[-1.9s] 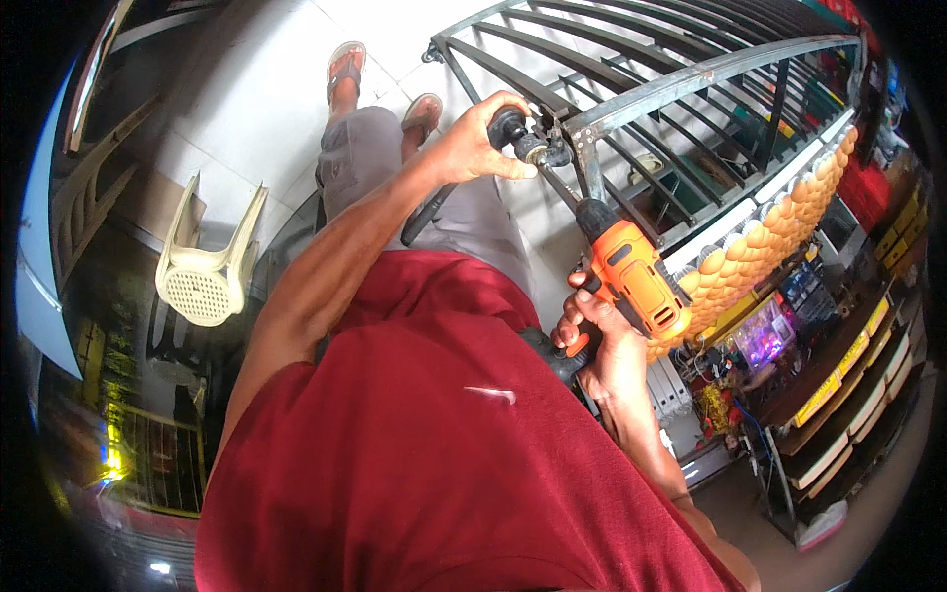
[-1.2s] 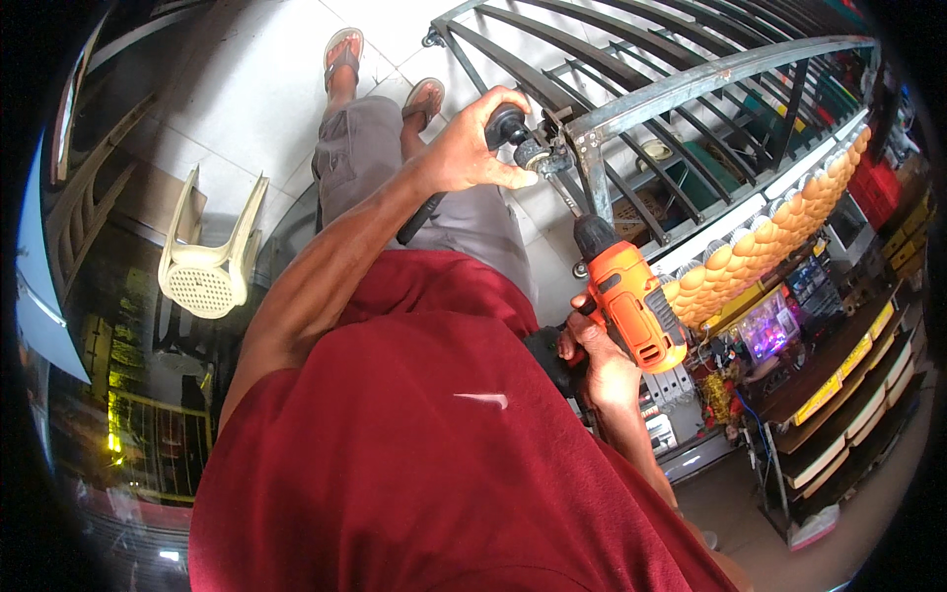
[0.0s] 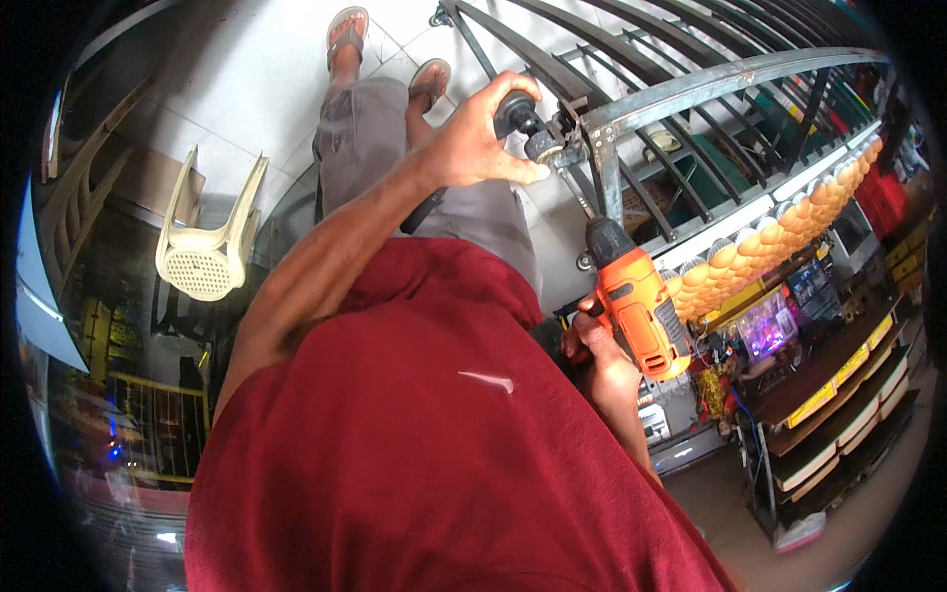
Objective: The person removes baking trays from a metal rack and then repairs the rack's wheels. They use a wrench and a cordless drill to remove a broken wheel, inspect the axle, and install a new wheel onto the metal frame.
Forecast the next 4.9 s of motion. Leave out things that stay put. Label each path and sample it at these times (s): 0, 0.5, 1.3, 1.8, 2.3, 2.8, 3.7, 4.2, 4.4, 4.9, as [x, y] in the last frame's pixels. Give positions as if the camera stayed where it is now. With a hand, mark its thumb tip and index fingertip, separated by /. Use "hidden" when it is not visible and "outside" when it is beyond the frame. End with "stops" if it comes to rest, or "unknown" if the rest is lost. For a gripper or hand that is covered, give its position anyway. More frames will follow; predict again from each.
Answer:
orange cordless drill: [636, 303] [638, 300] [644, 297] [647, 290] [635, 301] [671, 278] hidden hidden hidden hidden
black ratchet wrench: [448, 178] [448, 179] [453, 174] [447, 177] [457, 182] [468, 65] [141, 258] hidden hidden hidden
left hand: [539, 167]/[542, 98] [540, 169]/[542, 98] [534, 166]/[536, 101] [531, 167]/[533, 100] [542, 177]/[535, 113] [509, 109]/[499, 22] [165, 273]/[144, 206] unknown
right hand: [584, 318]/[588, 302] [582, 313]/[592, 301] [613, 304]/[614, 285] [617, 299]/[624, 281] [593, 309]/[598, 297] [608, 297]/[610, 293] unknown

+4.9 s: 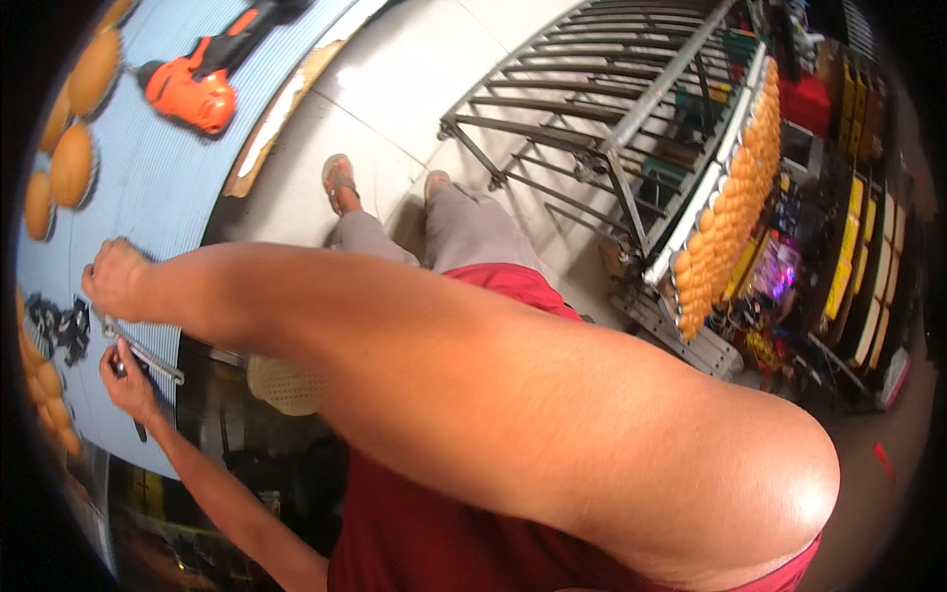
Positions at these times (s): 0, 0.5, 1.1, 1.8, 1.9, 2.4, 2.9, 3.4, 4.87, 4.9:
black ratchet wrench: [130, 397] [215, 315] [642, 215] [653, 230] [650, 232] [651, 199] [647, 183] [673, 199] [688, 224] [687, 230]
small silver combination wrench: [195, 216] [272, 164] [576, 231] [608, 247] [602, 248] [613, 211] [610, 199] hidden [632, 173] [631, 181]
left hand: [119, 343]/[113, 346] [221, 283]/[225, 273] [646, 166]/[650, 184] [638, 174]/[630, 163] [641, 173]/[632, 165] [634, 164]/[630, 173] [631, 157]/[626, 162] [675, 168]/[668, 174] [685, 184]/[677, 193] [684, 183]/[677, 193]
right hand: [113, 300]/[108, 278] [371, 199]/[357, 197] [632, 245]/[634, 236] [654, 247]/[648, 255] [652, 248]/[646, 254] [643, 196]/[641, 193] [638, 177]/[638, 174] [675, 193]/[676, 186] [686, 232]/[688, 222] [686, 236]/[688, 227]

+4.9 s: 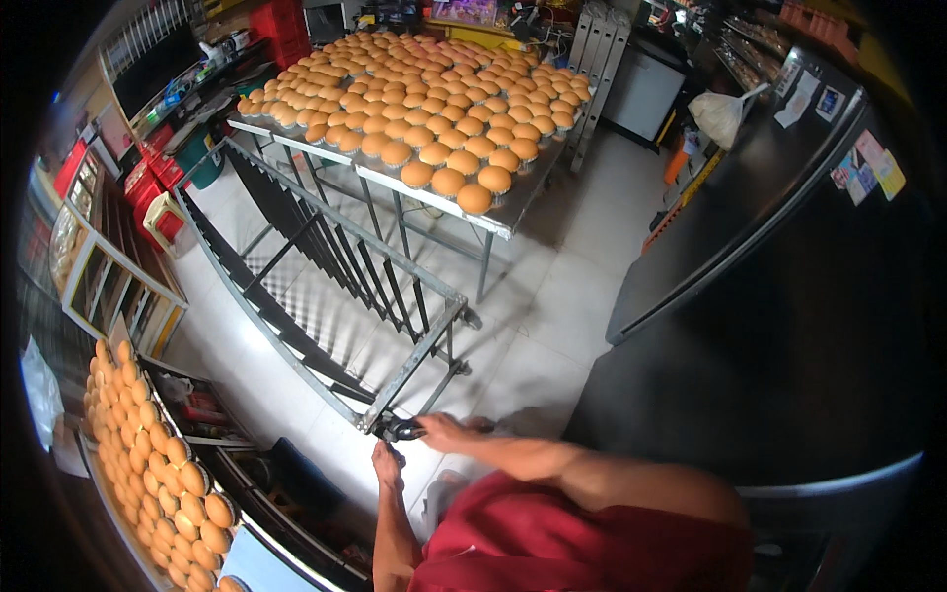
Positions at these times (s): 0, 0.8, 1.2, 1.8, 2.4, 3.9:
black ratchet wrench: [416, 429] [590, 352] [624, 282] hidden hidden [692, 97]
small silver combination wrench: [410, 432] [585, 348] [621, 279] hidden hidden [694, 98]
left hand: [380, 437]/[390, 446] [497, 361]/[493, 363] [609, 236]/[605, 238] [665, 75]/[668, 67] [696, 50]/[698, 44] [705, 60]/[707, 61]
right hand: [421, 433]/[413, 426] [587, 361]/[594, 358] [620, 288]/[625, 293] [651, 211]/[656, 222] [679, 139]/[680, 145] [691, 96]/[690, 98]

